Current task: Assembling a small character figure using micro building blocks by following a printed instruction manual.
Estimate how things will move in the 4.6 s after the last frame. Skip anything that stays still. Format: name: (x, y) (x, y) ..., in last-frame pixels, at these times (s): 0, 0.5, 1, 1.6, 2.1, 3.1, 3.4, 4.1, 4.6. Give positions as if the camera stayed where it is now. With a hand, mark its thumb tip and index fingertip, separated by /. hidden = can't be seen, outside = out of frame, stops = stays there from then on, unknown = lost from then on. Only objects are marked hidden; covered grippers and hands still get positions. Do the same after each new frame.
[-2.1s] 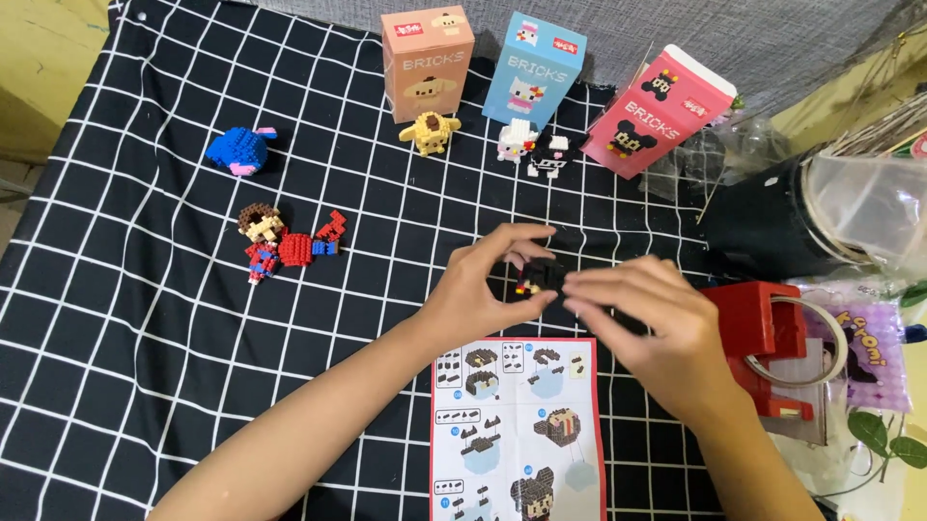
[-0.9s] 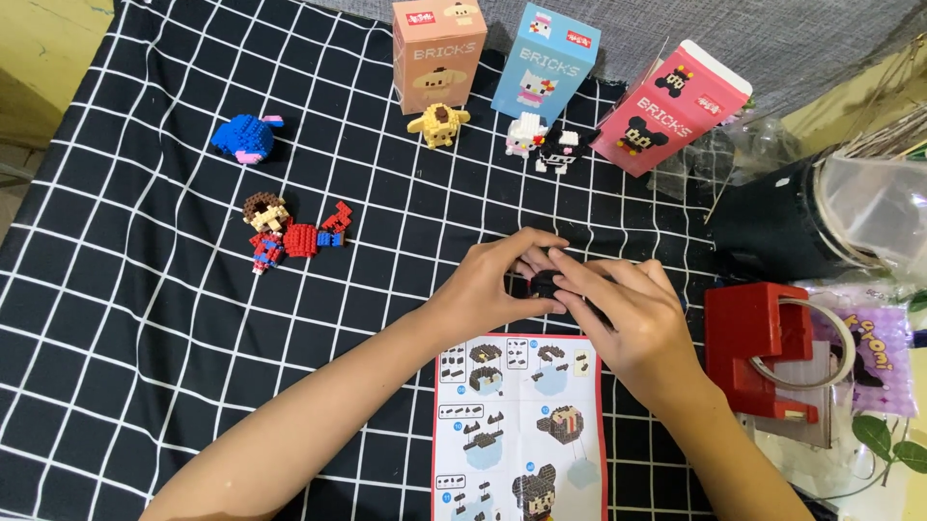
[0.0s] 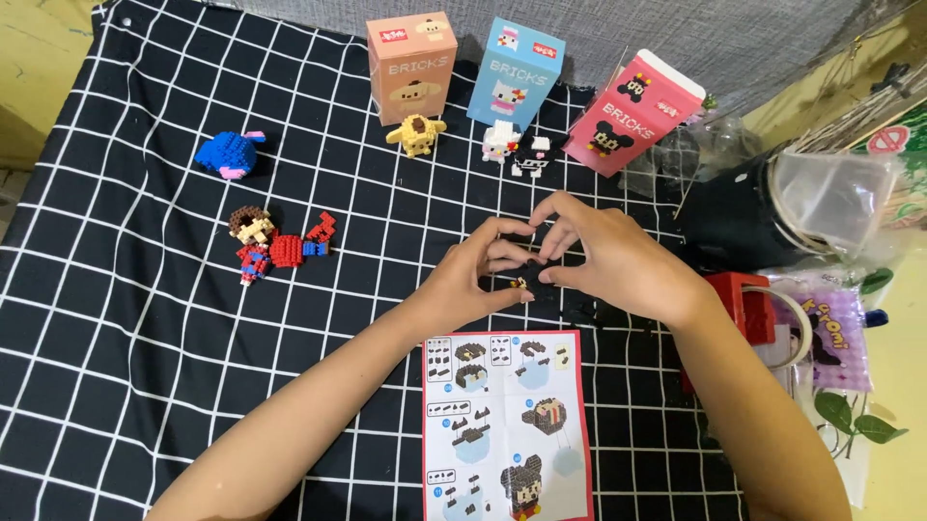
black micro-brick mouse figure: (530, 275) (531, 280) (536, 284) (533, 286) (534, 288) (523, 296) (520, 296) (530, 291) (532, 295)
left hand: (530, 298)/(532, 230) (537, 281)/(537, 237) (538, 283)/(542, 241) (538, 286)/(551, 249) (535, 286)/(550, 253) (539, 322)/(555, 259) (534, 317)/(556, 258) (538, 314)/(549, 242) (537, 318)/(556, 246)
right hand: (552, 282)/(531, 227) (553, 284)/(537, 233) (560, 289)/(553, 279) (550, 292)/(549, 298) (549, 293)/(548, 294) (559, 296)/(551, 298) (556, 294)/(556, 300) (556, 293)/(545, 283) (552, 311)/(554, 287)

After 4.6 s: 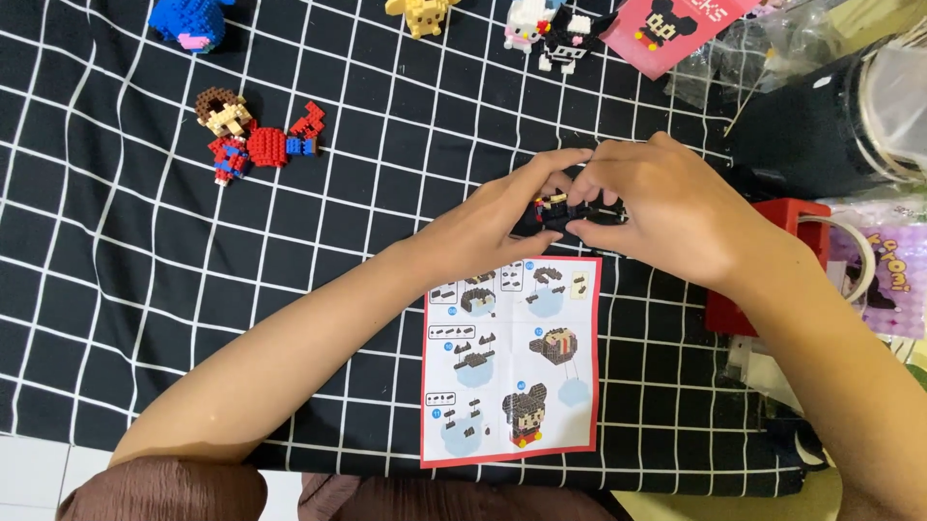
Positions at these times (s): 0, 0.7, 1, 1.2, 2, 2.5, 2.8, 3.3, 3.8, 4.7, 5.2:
right hand: (574, 234)/(579, 205) (571, 226)/(570, 206) (573, 218)/(565, 208) (578, 216)/(571, 210) (572, 206)/(568, 201) (576, 202)/(571, 197) (575, 200)/(572, 197) stops

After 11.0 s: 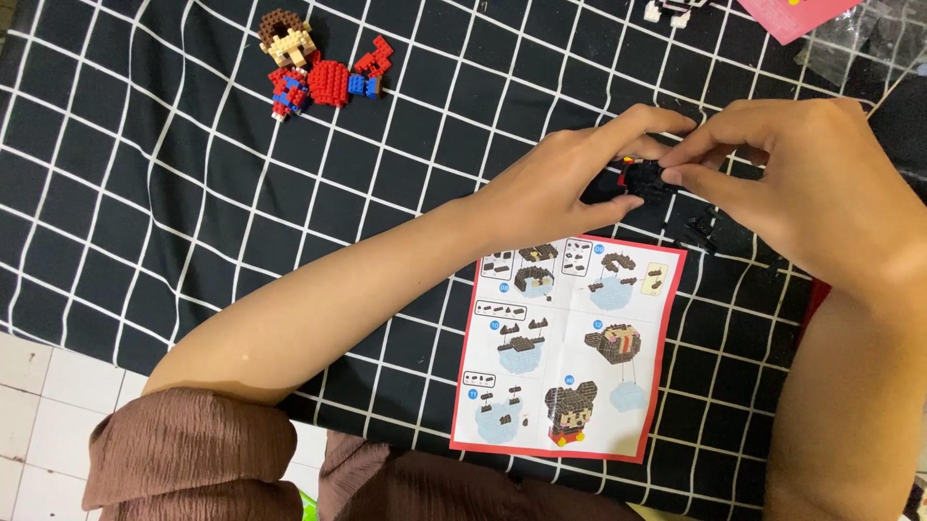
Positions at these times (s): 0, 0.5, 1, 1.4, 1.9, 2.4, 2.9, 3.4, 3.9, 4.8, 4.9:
left hand: (636, 204)/(686, 128) (641, 207)/(690, 126) (645, 209)/(693, 112) (643, 210)/(694, 98) (639, 207)/(691, 88) (641, 207)/(690, 88) (637, 205)/(694, 101) stops
right hand: (675, 169)/(668, 175) (676, 168)/(669, 173) (685, 168)/(668, 177) (702, 164)/(686, 170) (684, 169)/(662, 173) (685, 172)/(673, 167) (688, 172)/(689, 169) (683, 173)/(677, 167) stops

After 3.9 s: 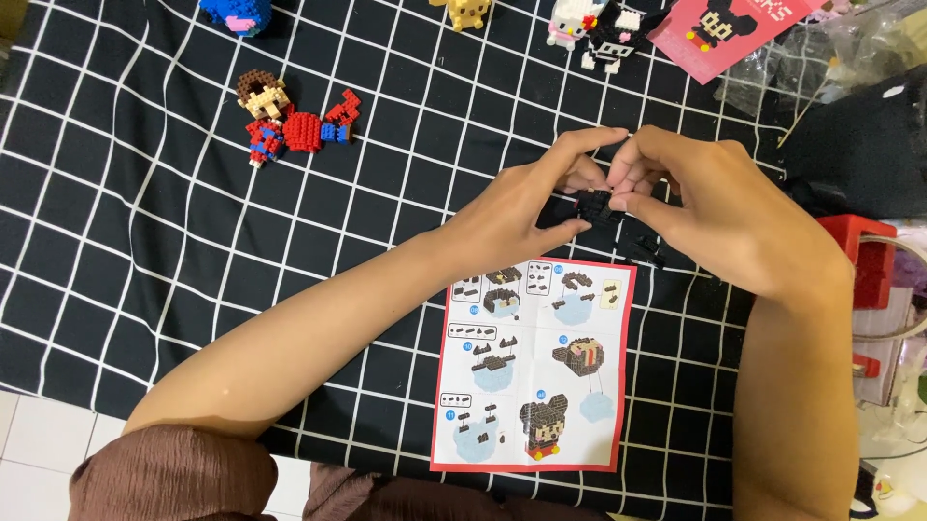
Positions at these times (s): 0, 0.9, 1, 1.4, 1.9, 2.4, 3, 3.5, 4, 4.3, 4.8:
right hand: (619, 199)/(617, 196) (619, 200)/(617, 194) (621, 198)/(618, 193) (617, 203)/(615, 183) (610, 216)/(615, 187) (616, 216)/(612, 178) (612, 217)/(609, 180) (616, 207)/(607, 179) (610, 209)/(607, 168) (607, 215)/(598, 178) (607, 224)/(600, 179)

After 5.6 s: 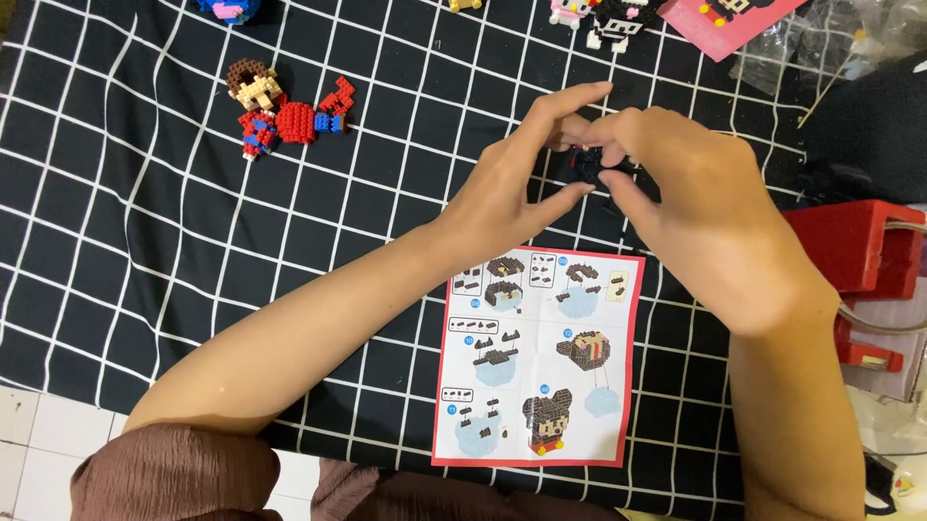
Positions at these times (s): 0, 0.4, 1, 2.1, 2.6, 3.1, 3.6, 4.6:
black micro-brick mouse figure: (585, 164) (608, 163) (612, 166) (620, 175) (583, 194) (571, 194) (566, 210) (571, 211)
left hand: (588, 186)/(599, 90) (589, 186)/(605, 90) (592, 192)/(609, 105) (597, 200)/(618, 115) (587, 216)/(620, 136) (586, 228)/(616, 162) (590, 258)/(613, 172) (567, 255)/(588, 166)
right hand: (611, 179)/(577, 129) (657, 158)/(647, 138) (672, 157)/(643, 142) (664, 172)/(649, 149) (678, 216)/(657, 212) (598, 255)/(586, 254) (595, 226)/(587, 234) (603, 216)/(601, 206)

